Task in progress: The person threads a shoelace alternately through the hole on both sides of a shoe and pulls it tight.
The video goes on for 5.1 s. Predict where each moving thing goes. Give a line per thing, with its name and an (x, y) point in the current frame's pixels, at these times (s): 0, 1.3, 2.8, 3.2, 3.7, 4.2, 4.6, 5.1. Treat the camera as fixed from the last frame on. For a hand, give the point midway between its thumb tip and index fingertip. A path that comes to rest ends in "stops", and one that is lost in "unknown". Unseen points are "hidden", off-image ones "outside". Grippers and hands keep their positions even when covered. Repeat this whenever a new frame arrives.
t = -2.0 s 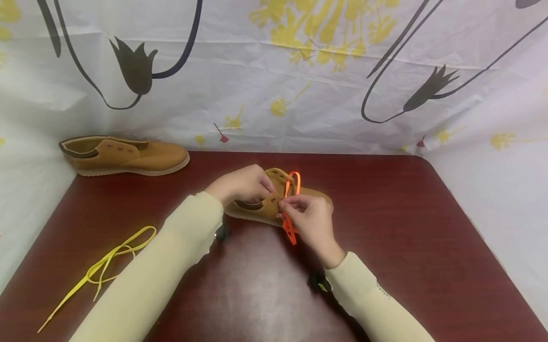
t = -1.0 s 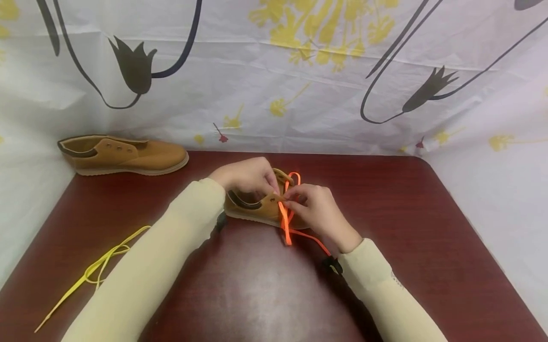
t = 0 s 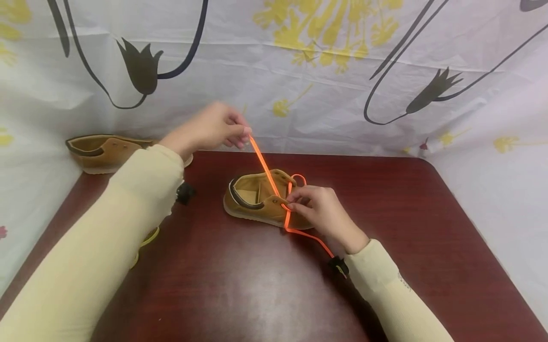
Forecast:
left hand: (254, 134) (239, 100) (194, 207) (204, 242) (218, 263) (231, 275) (237, 282) (243, 243)
right hand: (292, 206) (295, 207) (341, 244) (343, 257) (345, 258) (337, 265) (321, 271) (313, 255)

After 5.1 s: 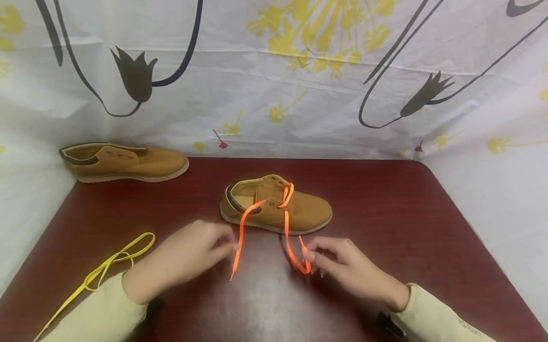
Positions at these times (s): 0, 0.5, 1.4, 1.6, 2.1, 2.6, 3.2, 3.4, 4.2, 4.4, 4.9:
left hand: (240, 250) (272, 181) (285, 178) (284, 179) (284, 180) (284, 179) (286, 184) stops
right hand: (311, 260) (298, 222) (290, 185) (294, 180) (296, 173) (292, 176) (290, 176) stops

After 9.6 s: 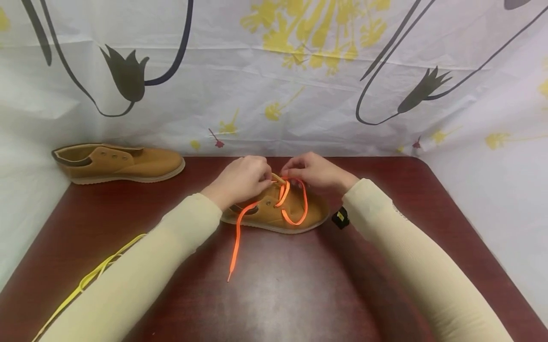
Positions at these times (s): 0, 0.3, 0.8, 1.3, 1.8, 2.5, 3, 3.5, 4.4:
orange shoelace: (282, 200) (281, 201) (281, 201) (280, 201) (281, 202) (279, 199) (276, 195) (275, 195) (265, 199)
left hand: (273, 182) (272, 183) (266, 189) (267, 189) (271, 185) (240, 192) (225, 205) (234, 218) (248, 215)
right hand: (287, 176) (285, 169) (279, 181) (279, 180) (280, 179) (279, 178) (279, 178) (279, 178) (279, 191)

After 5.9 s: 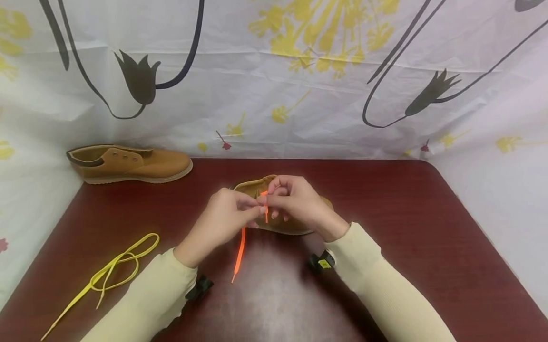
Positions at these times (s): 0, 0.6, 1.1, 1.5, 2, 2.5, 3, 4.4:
orange shoelace: (265, 204) (265, 198) (268, 195) (270, 195) (270, 195) (271, 195) (273, 196) (277, 205)
left hand: (270, 211) (271, 194) (273, 189) (276, 193) (276, 192) (276, 197) (275, 200) (275, 208)
right hand: (270, 199) (277, 194) (282, 204) (282, 206) (282, 206) (282, 205) (284, 205) (291, 228)

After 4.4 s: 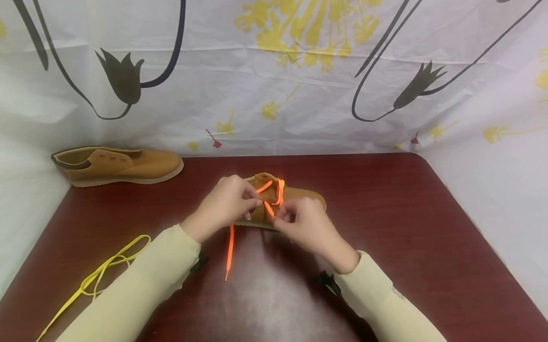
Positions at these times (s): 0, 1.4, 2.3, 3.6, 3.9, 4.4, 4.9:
left hand: (267, 205) (242, 211) (236, 255) (259, 196) (262, 187) (265, 190) (267, 188)
right hand: (283, 224) (281, 253) (289, 228) (275, 181) (274, 180) stops

